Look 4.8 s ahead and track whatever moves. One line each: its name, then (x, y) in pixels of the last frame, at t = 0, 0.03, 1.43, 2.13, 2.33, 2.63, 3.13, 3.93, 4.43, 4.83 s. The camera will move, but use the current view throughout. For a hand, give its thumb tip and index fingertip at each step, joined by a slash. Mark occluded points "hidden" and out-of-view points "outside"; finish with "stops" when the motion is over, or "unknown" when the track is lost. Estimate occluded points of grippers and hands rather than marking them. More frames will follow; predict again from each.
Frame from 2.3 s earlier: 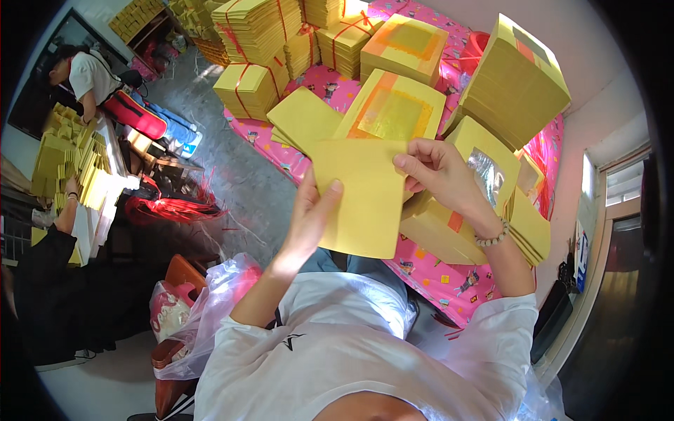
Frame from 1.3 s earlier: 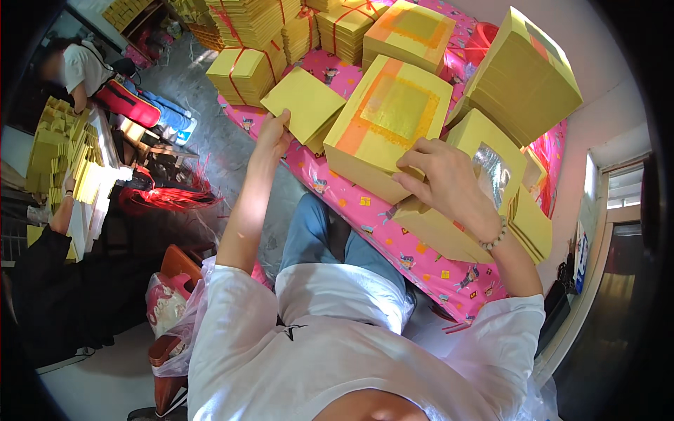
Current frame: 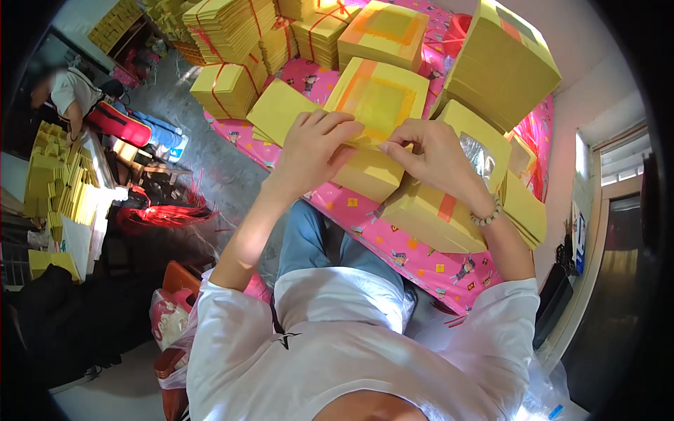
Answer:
yellow joss paper sheet with gold foil: (377, 103) (378, 102) (388, 100) (388, 109) (390, 110) (396, 98) (388, 103) (396, 107) (400, 116) (399, 118)
left hand: (348, 148)/(358, 127) (349, 146)/(361, 127) (369, 107)/(361, 78) (370, 97)/(378, 87) (372, 98)/(382, 87) (374, 98)/(377, 73) (363, 111)/(361, 89) (385, 101)/(378, 71) (394, 99)/(396, 89) (393, 101)/(395, 96)
right hand: (389, 149)/(397, 150) (390, 148)/(397, 147) (392, 126)/(395, 92) (402, 118)/(401, 95) (405, 115)/(401, 95) (404, 122)/(407, 87) (397, 133)/(397, 97) (403, 113)/(404, 92) (410, 104)/(407, 96) (408, 103)/(405, 98)

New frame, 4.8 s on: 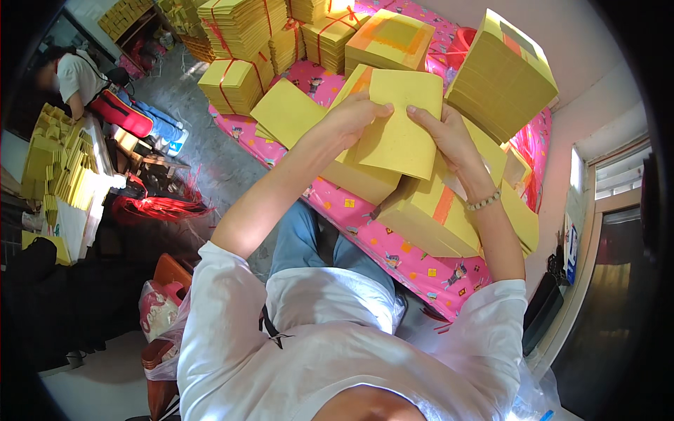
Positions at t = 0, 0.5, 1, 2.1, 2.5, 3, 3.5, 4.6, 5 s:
yellow joss paper sheet with gold foil: (400, 122) (400, 125) (401, 115) (392, 137) (375, 130) (333, 89) (278, 89) (289, 113) (290, 106)
yellow joss paper sheet with gold foil: hidden hidden hidden hidden (416, 104) (416, 104) (416, 104) (369, 116) (372, 115)
left hand: (395, 106)/(397, 102) (396, 109)/(396, 105) (386, 105)/(380, 83) (359, 128)/(355, 101) (340, 122)/(338, 97) (303, 90)/(297, 70) (254, 96)/(256, 83) (280, 119)/(275, 114) (284, 123)/(271, 112)
right hand: (410, 109)/(406, 104) (411, 111)/(406, 107) (416, 109)/(408, 106) (401, 126)/(402, 141) (384, 142)/(384, 150) (367, 129)/(371, 137) (375, 133)/(371, 120) (390, 168)/(393, 165) (392, 162)/(397, 161)

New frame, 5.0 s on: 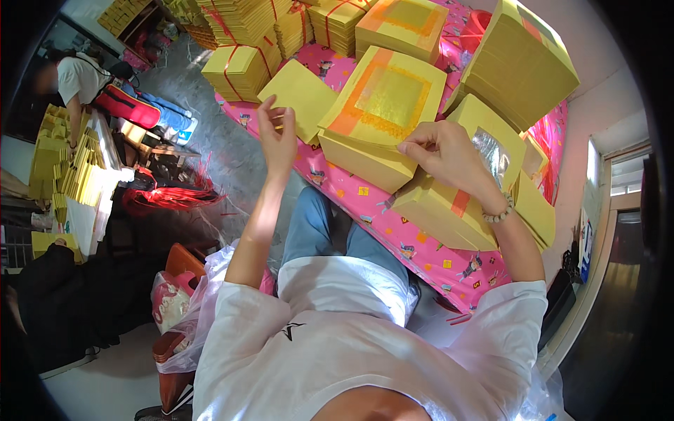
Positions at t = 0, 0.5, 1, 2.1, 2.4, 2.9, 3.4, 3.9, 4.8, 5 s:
yellow joss paper sheet with gold foil: (385, 99) (388, 94) (389, 68) (402, 97) (407, 94) (410, 100) (413, 100) (421, 97) (401, 116) (403, 122)
left hand: (292, 109)/(278, 98) (345, 133)/(338, 105) (345, 93)/(349, 80) (384, 117)/(369, 73) (391, 105)/(381, 67) (395, 88)/(396, 72) (395, 84)/(400, 73) (396, 94)/(396, 70) (381, 103)/(381, 81) (383, 102)/(385, 81)
right hand: (407, 148)/(412, 147) (407, 139)/(414, 144) (435, 98)/(454, 72) (405, 135)/(404, 97) (414, 110)/(415, 84) (425, 104)/(418, 96) (426, 102)/(418, 94) (426, 120)/(423, 96) (437, 98)/(430, 94) (441, 89)/(430, 88)

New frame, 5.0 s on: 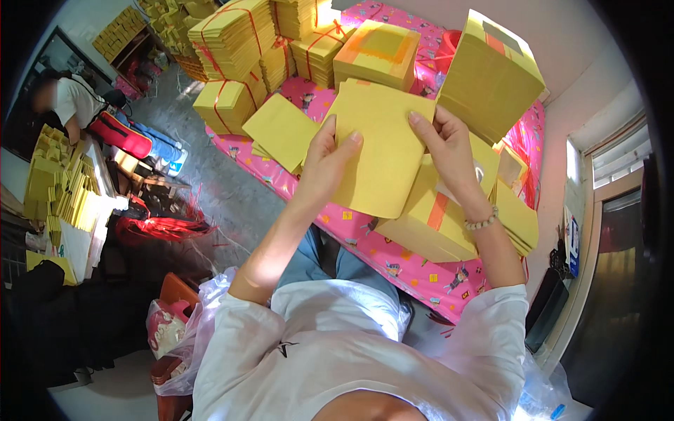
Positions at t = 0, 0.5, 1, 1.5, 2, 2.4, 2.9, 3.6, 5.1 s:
yellow joss paper sheet with gold foil: (380, 148) (372, 143) (367, 136) (361, 154) (317, 146) (263, 128) (280, 127) stops
left hand: (360, 132)/(362, 112) (358, 121)/(365, 111) (345, 116)/(347, 100) (342, 141)/(343, 122) (305, 140)/(305, 123) (244, 132)/(254, 124) (270, 129)/(270, 126) (264, 138)/(254, 135) (336, 140)/(345, 121)
right hand: (412, 115)/(403, 115) (393, 145)/(390, 150) (386, 161)/(387, 167) (393, 133)/(398, 142) (366, 158)/(372, 164) (379, 179)/(382, 158) (377, 200)/(384, 178) (382, 177)/(387, 176) (383, 154)/(403, 96)

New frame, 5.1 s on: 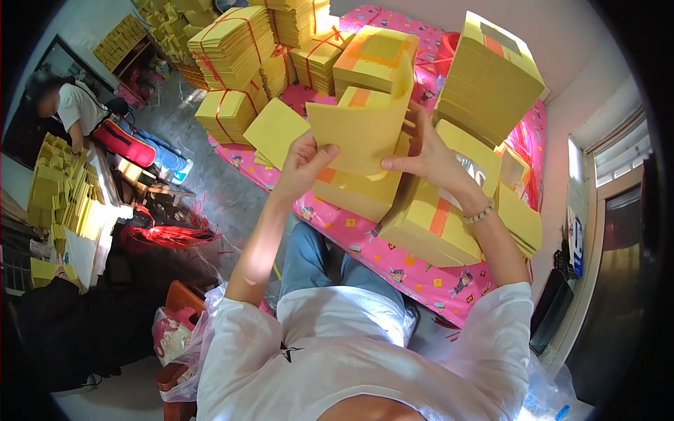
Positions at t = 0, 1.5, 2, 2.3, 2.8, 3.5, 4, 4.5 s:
yellow joss paper sheet with gold foil: (361, 126) (381, 133) (380, 139) (387, 132) (386, 132) (372, 150) (369, 149) (367, 143)
left hand: (336, 149)/(344, 129) (366, 129)/(364, 114) (365, 133)/(365, 114) (365, 136)/(360, 107) (364, 132)/(360, 109) (354, 139)/(357, 116) (348, 134)/(354, 116) (350, 126)/(355, 118)
right hand: (383, 161)/(401, 102) (391, 137)/(389, 123) (391, 136)/(386, 128) (391, 145)/(392, 122) (392, 148)/(395, 121) (406, 117)/(400, 122) (388, 147)/(389, 158) (384, 147)/(383, 156)

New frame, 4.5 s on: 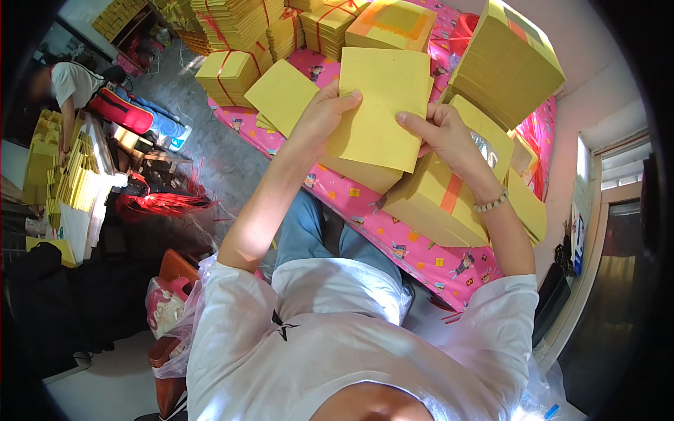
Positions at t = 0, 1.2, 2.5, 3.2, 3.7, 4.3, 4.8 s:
yellow joss paper sheet with gold foil: (380, 108) (351, 116) (293, 96) (295, 96) (290, 89) stops
left hand: (363, 90)/(368, 83) (332, 111)/(330, 91) (292, 99)/(295, 74) (318, 95)/(309, 72) (331, 136)/(331, 115) (330, 146)/(332, 123) (331, 141)/(333, 125)
right hand: (399, 114)/(395, 124) (389, 118)/(385, 122) (400, 148)/(401, 131) (385, 171)/(392, 148) (390, 150)/(394, 150) (391, 146)/(401, 153) (390, 142)/(401, 145)

